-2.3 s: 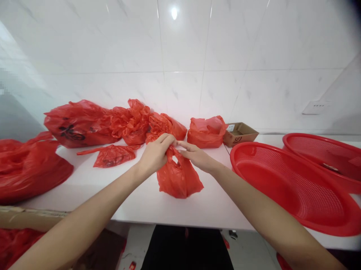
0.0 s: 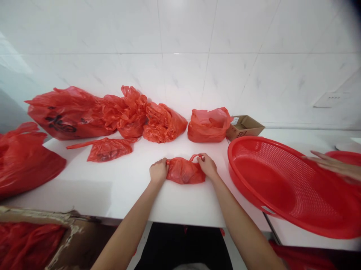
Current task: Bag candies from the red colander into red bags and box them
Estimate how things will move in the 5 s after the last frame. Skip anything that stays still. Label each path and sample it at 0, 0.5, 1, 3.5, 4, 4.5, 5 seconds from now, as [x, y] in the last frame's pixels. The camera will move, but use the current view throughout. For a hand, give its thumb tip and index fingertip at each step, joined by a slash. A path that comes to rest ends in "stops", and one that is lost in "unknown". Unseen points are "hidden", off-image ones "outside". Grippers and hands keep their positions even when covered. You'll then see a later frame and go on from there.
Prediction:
red plastic bag: [184, 171] [181, 172] [185, 172] [121, 140] stops
red plastic bag: hidden hidden hidden hidden hidden [206, 118] [219, 75]
left hand: [168, 160]/[166, 164] [168, 160]/[166, 163] [165, 158]/[165, 162] [118, 162]/[115, 158] [148, 172]/[147, 168] [189, 159]/[189, 145] [198, 139]/[198, 129]
right hand: [198, 157]/[197, 156] [190, 164]/[191, 157] [205, 157]/[200, 164] [205, 160]/[206, 161] [206, 114]/[205, 113] [203, 115]/[205, 114] [224, 87]/[219, 92]

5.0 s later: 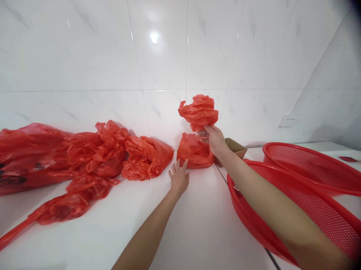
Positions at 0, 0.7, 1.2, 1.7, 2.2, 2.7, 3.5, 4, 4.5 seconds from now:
red plastic bag: [199, 113] [185, 220] [182, 255] [187, 251] [187, 234] [185, 244] [192, 233] stops
left hand: [188, 173]/[186, 160] [129, 245]/[128, 244] outside outside [154, 224]/[160, 222] [145, 244]/[164, 222] [150, 247]/[144, 227] [156, 243]/[141, 223] [164, 247]/[155, 222]
right hand: [205, 123]/[201, 127] [220, 203]/[221, 210] [204, 237]/[193, 222] [213, 249]/[198, 220] [218, 258]/[201, 231] [205, 244]/[198, 234] unknown

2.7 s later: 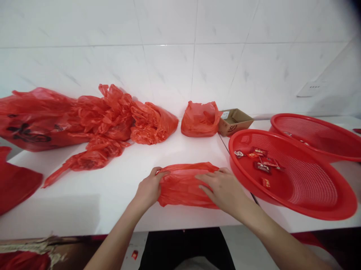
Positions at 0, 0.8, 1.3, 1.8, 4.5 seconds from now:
red plastic bag: [186, 185] [192, 180] [191, 179] [192, 179] [203, 200]
white and maroon candy: [239, 154] [239, 154] [240, 151] [241, 149] [194, 187]
left hand: [155, 184]/[169, 173] [159, 184]/[153, 174] [163, 182]/[151, 171] [169, 185]/[162, 171] [179, 198]/[170, 177]

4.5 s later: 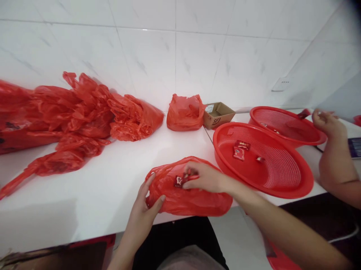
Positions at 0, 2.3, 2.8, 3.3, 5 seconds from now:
flat red candy packet: [239, 153] hidden hidden [228, 160] [197, 193]
dark red candy with gold print: [243, 145] [243, 145] [243, 145] hidden [224, 151]
left hand: [163, 192]/[155, 173] [159, 199]/[151, 178] unknown

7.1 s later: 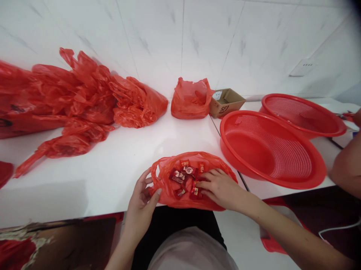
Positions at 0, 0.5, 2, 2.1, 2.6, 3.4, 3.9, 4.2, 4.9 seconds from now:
red plastic bag: [192, 181] [193, 181] [143, 239] [138, 245] [128, 235] [146, 189] [168, 185] [168, 188] [161, 167]
left hand: [160, 188]/[151, 169] [160, 187]/[151, 169] [12, 201]/[5, 160] [4, 212]/[5, 163] unknown
right hand: [202, 189]/[194, 186] [189, 182]/[182, 175] [245, 199]/[237, 180] [245, 194]/[237, 173] [98, 183]/[87, 168] [173, 143]/[166, 139] [167, 158]/[158, 148] [166, 160]/[161, 161] [188, 141]/[188, 142]

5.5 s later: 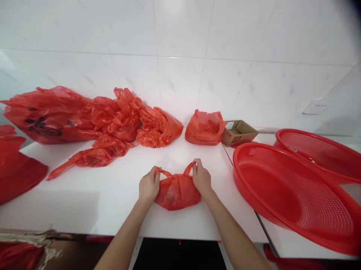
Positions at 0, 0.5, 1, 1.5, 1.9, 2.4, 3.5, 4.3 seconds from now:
red plastic bag: [177, 192] [177, 183] [174, 180] [177, 182] [185, 182] [146, 174] [84, 170] [102, 155]
left hand: [159, 170]/[161, 176] [164, 167]/[163, 169] [149, 181]/[151, 189] [150, 187]/[150, 198] [179, 174]/[181, 167] [138, 167]/[137, 169] [78, 165]/[93, 153] [107, 147]/[110, 144]
right hand: [195, 165]/[192, 164] [194, 165]/[193, 164] [201, 165]/[199, 159] [201, 162]/[199, 160] [203, 161]/[201, 160] [203, 163]/[203, 159] [201, 163]/[200, 160] [201, 164]/[200, 161]

